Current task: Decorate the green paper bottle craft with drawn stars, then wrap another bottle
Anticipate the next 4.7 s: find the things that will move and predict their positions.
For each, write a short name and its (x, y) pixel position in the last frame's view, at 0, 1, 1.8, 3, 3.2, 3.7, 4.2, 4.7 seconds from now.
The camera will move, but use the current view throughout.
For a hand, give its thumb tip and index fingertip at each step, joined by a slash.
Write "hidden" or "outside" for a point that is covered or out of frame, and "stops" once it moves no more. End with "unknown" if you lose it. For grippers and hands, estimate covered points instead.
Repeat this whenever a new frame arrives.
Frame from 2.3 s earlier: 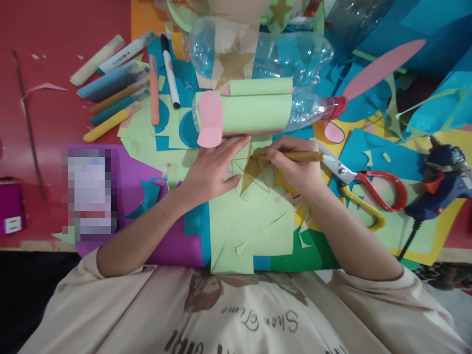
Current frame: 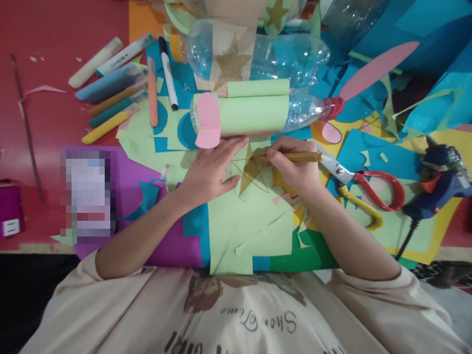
ochre yellow marker: (293, 156) (296, 156) (303, 155) (293, 181) stops
right hand: (270, 153)/(270, 164) (274, 152)/(272, 163) (278, 149)/(273, 161) (260, 176)/(268, 187) (261, 177)/(269, 187) (264, 173)/(271, 186) (266, 173)/(274, 186) (265, 177)/(274, 187)

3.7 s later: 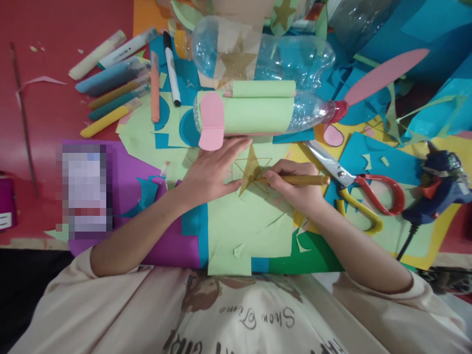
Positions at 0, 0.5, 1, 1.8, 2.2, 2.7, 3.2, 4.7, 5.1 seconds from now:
ochre yellow marker: (297, 180) (299, 178) (296, 180) (296, 179) (300, 177) (298, 178) (301, 175) (309, 174) (297, 175)
right hand: (265, 173)/(272, 186) (268, 173)/(275, 186) (267, 177)/(275, 188) (268, 177)/(277, 188) (271, 170)/(277, 184) (270, 176)/(277, 187) (271, 167)/(278, 181) (268, 166)/(282, 181) (261, 168)/(274, 181)

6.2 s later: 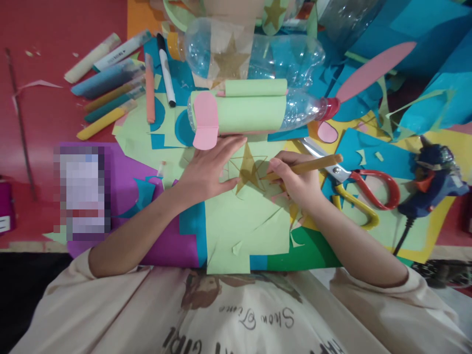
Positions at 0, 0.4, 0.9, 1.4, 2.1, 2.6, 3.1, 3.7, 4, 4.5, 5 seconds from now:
ochre yellow marker: (305, 167) (295, 170) (293, 172) (300, 169) (294, 169) (294, 168) (297, 167) (311, 167) (303, 177) (297, 176) (298, 174)
right hand: (267, 160)/(275, 178) (261, 165)/(271, 176) (264, 175)/(277, 184) (266, 164)/(277, 176) (262, 167)/(276, 179) (262, 164)/(274, 176) (264, 167)/(278, 177) (279, 161)/(277, 177) (268, 171)/(281, 181) (267, 175)/(281, 185) (268, 171)/(280, 181)

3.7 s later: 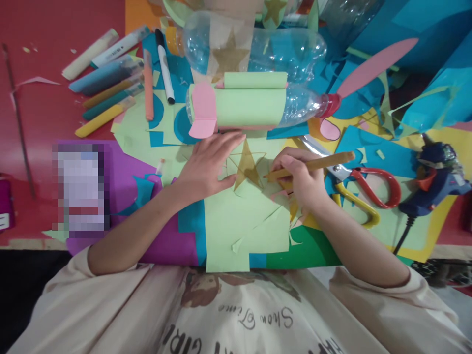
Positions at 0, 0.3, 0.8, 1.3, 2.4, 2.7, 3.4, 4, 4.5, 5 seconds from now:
ochre yellow marker: (311, 165) (303, 175) (297, 174) (298, 172) (296, 173) (296, 173) (298, 171) (298, 174) (293, 176) (296, 172)
left hand: (236, 175)/(242, 138) (237, 175)/(243, 138) (237, 175)/(244, 138) (238, 175)/(244, 137) (237, 176)/(244, 138) (237, 175)/(243, 138) (236, 175)/(243, 137) (236, 174)/(247, 168) stops
right hand: (278, 159)/(277, 175) (267, 169)/(281, 179) (266, 173)/(281, 183) (267, 169)/(279, 179) (271, 178)/(285, 183) (269, 175)/(284, 182) (270, 174)/(284, 182) (269, 167)/(271, 165) (266, 173)/(269, 175) (270, 167)/(274, 169)

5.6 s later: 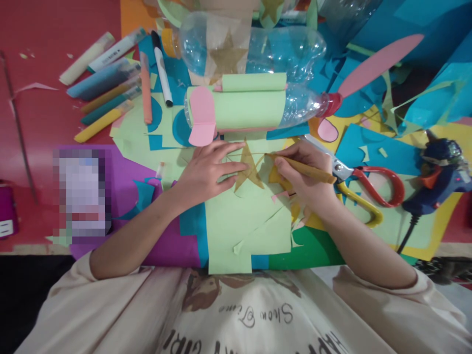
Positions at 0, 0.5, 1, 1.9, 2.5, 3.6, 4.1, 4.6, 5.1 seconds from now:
ochre yellow marker: (301, 168) (297, 174) (293, 177) (300, 169) (298, 171) (291, 178) (295, 172) (302, 168) (306, 169)
right hand: (275, 162)/(278, 165) (269, 169)/(275, 172) (265, 172)/(269, 175) (274, 162)/(278, 165) (272, 163)/(275, 167) (264, 172)/(267, 174) (270, 165)/(272, 168) (276, 161)/(277, 163) (274, 159)/(276, 164)

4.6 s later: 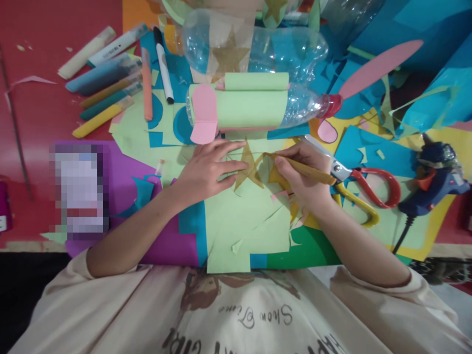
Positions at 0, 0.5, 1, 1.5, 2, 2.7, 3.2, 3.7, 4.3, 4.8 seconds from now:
ochre yellow marker: (302, 168) (306, 169) (288, 168) (292, 170) (292, 167) (296, 166) (301, 167) (295, 171) (288, 170) (296, 170)
right hand: (276, 161)/(277, 163) (274, 159)/(276, 164) (261, 163)/(262, 163) (266, 166)/(267, 169) (264, 161)/(265, 161) (268, 160)/(270, 162) (274, 159)/(277, 164) (268, 164)/(273, 169) (263, 164)/(264, 164) (268, 163)/(271, 168)

